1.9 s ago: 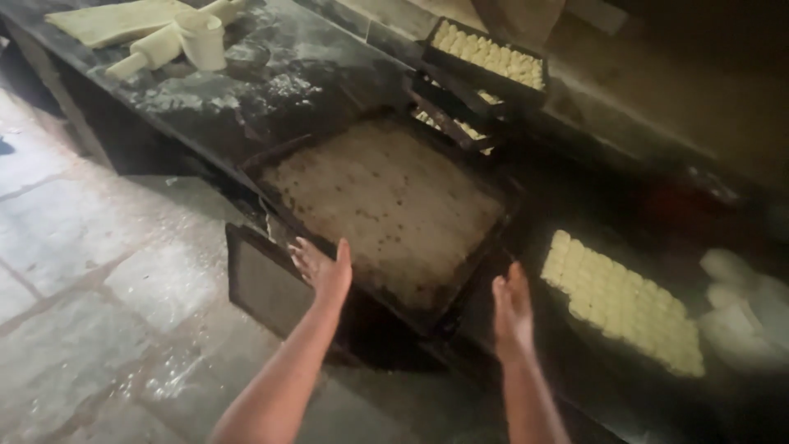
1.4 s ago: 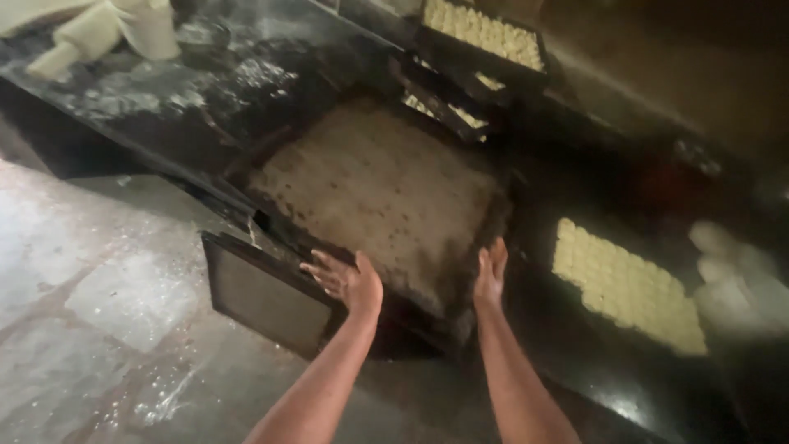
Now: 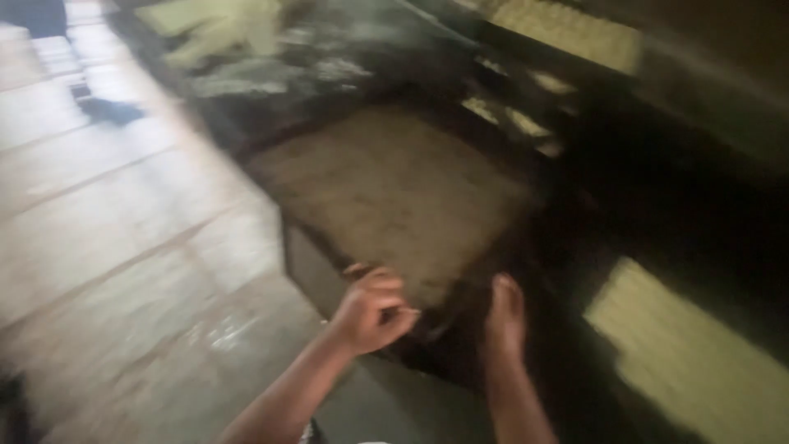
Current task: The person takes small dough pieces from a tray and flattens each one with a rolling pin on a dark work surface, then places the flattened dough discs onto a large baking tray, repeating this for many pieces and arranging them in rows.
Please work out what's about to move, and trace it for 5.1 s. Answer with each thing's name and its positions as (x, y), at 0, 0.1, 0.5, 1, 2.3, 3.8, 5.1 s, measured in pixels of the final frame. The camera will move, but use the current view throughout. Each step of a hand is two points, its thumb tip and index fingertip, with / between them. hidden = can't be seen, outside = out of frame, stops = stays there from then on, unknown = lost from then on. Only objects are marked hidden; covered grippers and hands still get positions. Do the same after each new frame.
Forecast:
dark metal baking tray: (388, 203) (387, 210) (406, 214) (364, 243) hidden hidden hidden
large stained baking tray: hidden hidden hidden (511, 211) (364, 208) (398, 212) (398, 212)
dark wooden rolling pin: hidden hidden hidden hidden hidden outside (558, 395)
small dough piece: hidden hidden hidden hidden hidden (656, 410) (680, 416)
left hand: (411, 313)/(397, 317) (426, 312)/(408, 317) (413, 389)/(410, 365) (300, 259)/(297, 239) (343, 266)/(335, 227) unknown
right hand: (501, 282)/(502, 277) (505, 280)/(478, 287) (485, 297)/(482, 265) (458, 296)/(463, 243) (436, 309)/(441, 272) outside (680, 423)/(692, 396)

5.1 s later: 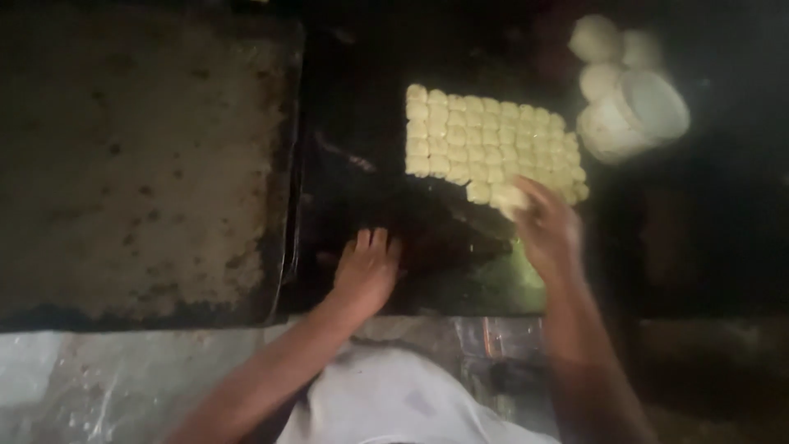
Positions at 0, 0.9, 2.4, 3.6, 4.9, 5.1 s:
dark wooden rolling pin: (419, 254) (455, 277) hidden (397, 233) (407, 311) (407, 308)
small dough piece: (508, 197) (474, 265) (225, 308) (210, 303) stops
small dough piece: (478, 192) (478, 192) (478, 192) (481, 276) (431, 277) (273, 230)
left hand: (398, 272)/(397, 240) (421, 284)/(412, 242) (364, 301)/(364, 280) (390, 264)/(366, 233) (371, 314)/(382, 291) (365, 316)/(381, 283)
right hand: (510, 210)/(510, 182) (541, 269)/(538, 264) (282, 301)/(266, 299) (467, 319)/(478, 279) (446, 265)/(440, 251) (299, 243)/(289, 231)

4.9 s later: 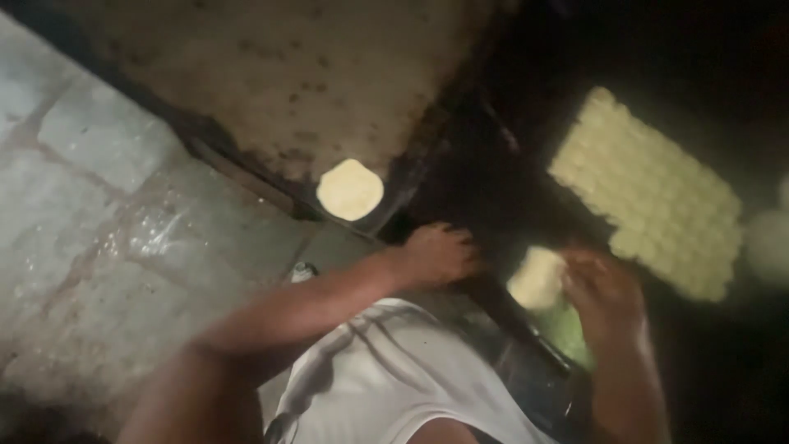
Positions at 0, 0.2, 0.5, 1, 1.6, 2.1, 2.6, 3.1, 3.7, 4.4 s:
dark wooden rolling pin: (491, 296) (494, 293) (492, 291) (489, 288) (514, 222) (539, 275) (537, 294) (484, 294) (481, 284) (487, 275)
small dough piece: (538, 277) (433, 152) (366, 154) (371, 141) stops
small dough piece: (625, 244) (625, 244) (625, 244) (624, 263) (622, 299) (705, 319) (705, 319) (566, 291) (379, 86) (395, 92)
left hand: (454, 279)/(476, 264) (448, 278)/(478, 257) (462, 266)/(471, 244) (457, 285)/(467, 260) (494, 240)/(488, 203) (509, 273)/(511, 229) (506, 292)/(529, 249) (450, 278)/(480, 266) (461, 269)/(475, 259) (458, 280)/(478, 244)
right hand: (561, 274)/(561, 259) (454, 176)/(450, 161) (395, 186)/(379, 173) (530, 215)/(531, 193) (580, 310)/(609, 277) (612, 330)/(614, 319) (623, 330)/(622, 324) (568, 286)/(570, 281) (417, 125)/(406, 110) (638, 251)/(636, 237)

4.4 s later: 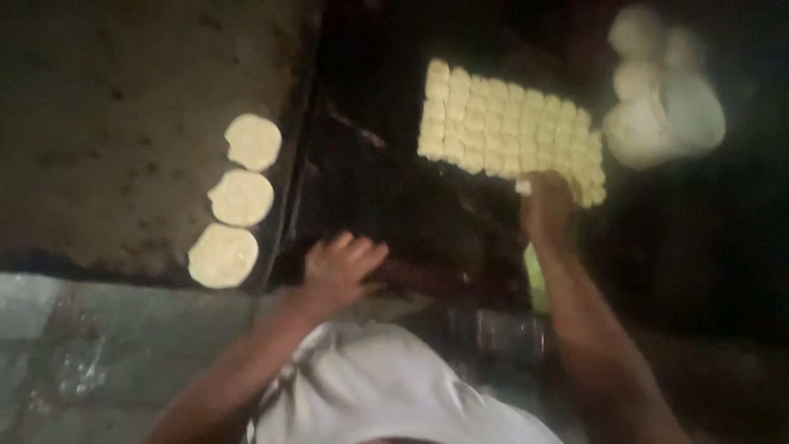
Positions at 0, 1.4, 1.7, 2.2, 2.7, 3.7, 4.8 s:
dark wooden rolling pin: (407, 274) (473, 253) (433, 289) (397, 275) (396, 266) (403, 214) (438, 294)
small dough piece: (525, 186) (497, 231) (485, 252) (249, 83) (244, 94) (253, 93) (253, 93)
left hand: (383, 289)/(386, 249) (439, 268)/(450, 230) (392, 298)/(416, 261) (378, 273)/(380, 261) (374, 275)/(381, 251) (386, 242)/(367, 210) (390, 287)/(415, 259)
right hand: (532, 194)/(527, 183) (548, 253)/(545, 246) (497, 252)/(503, 243) (282, 109)/(274, 101) (265, 91)/(264, 89) (467, 293)/(482, 256) (492, 254)/(497, 245)

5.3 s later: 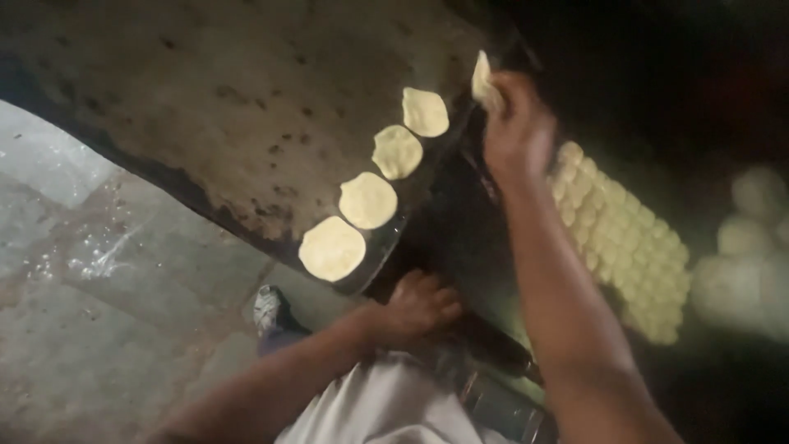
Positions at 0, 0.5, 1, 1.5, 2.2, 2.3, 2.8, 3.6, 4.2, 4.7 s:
dark wooden rolling pin: (475, 333) (470, 338) (502, 301) (529, 297) (542, 351) (529, 373) (478, 344) (481, 339) (504, 292) (533, 341)
small dough piece: (485, 81) (458, 82) stops
small dough piece: hidden hidden (631, 347) (564, 361) (572, 343) (563, 354) (516, 218) (474, 51) stops
small dough piece: hidden hidden hidden hidden hidden hidden hidden hidden (563, 355) (559, 376)
left hand: (442, 330)/(456, 308) (450, 325)/(466, 310) (478, 313)/(484, 275) (498, 312)/(506, 275) (504, 349)/(532, 318) (488, 354)/(523, 329) (450, 323)/(463, 306) (443, 332)/(465, 301) (481, 305)/(481, 268) (500, 344)/(516, 303)
right hand: (497, 102)/(492, 88) (569, 272)/(559, 261) (631, 358)/(639, 339) (560, 388)/(569, 368) (599, 376)/(598, 366) (575, 358)/(583, 349) (541, 209)/(541, 198) (596, 302)/(588, 288) (563, 369)/(587, 336) (611, 401)/(613, 383)

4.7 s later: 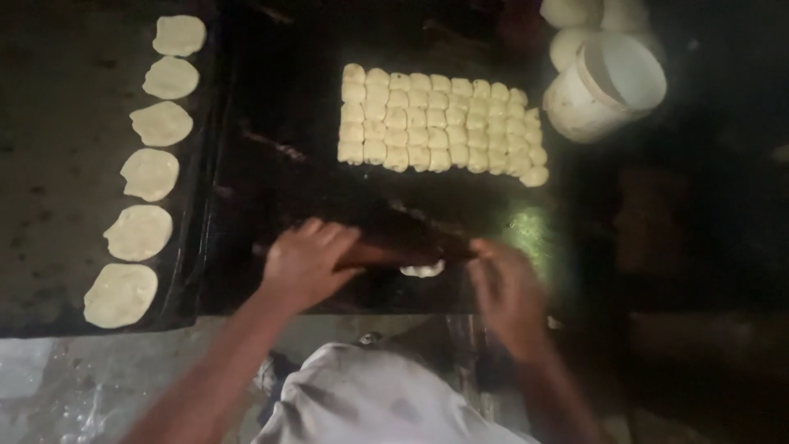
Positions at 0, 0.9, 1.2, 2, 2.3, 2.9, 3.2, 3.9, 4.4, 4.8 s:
dark wooden rolling pin: (382, 250) (369, 306) (361, 287) (354, 287) (351, 287) (342, 222) (349, 214) (415, 246) (348, 287) hidden
small dough piece: (422, 266) (430, 261) (215, 252) (50, 286) stops
small dough piece: hidden hidden hidden hidden hidden (429, 233) (428, 231) (429, 226) (410, 238) (26, 239)
left hand: (359, 270)/(353, 226) (327, 310)/(350, 270) (344, 269)/(349, 259) (323, 288)/(330, 264) (315, 306)/(317, 263) (327, 249)/(301, 220) (332, 239)/(308, 207) (381, 260)/(381, 221) (315, 308)/(329, 264) (341, 268)/(347, 242)
right hand: (473, 260)/(472, 242) (440, 254)/(442, 243) (239, 237)/(233, 227) (141, 270)/(101, 253) (453, 177)/(447, 166) (426, 252)/(436, 217) (404, 277)/(414, 233) (489, 237)/(486, 232) (423, 219)/(425, 212) (92, 240)/(82, 229)

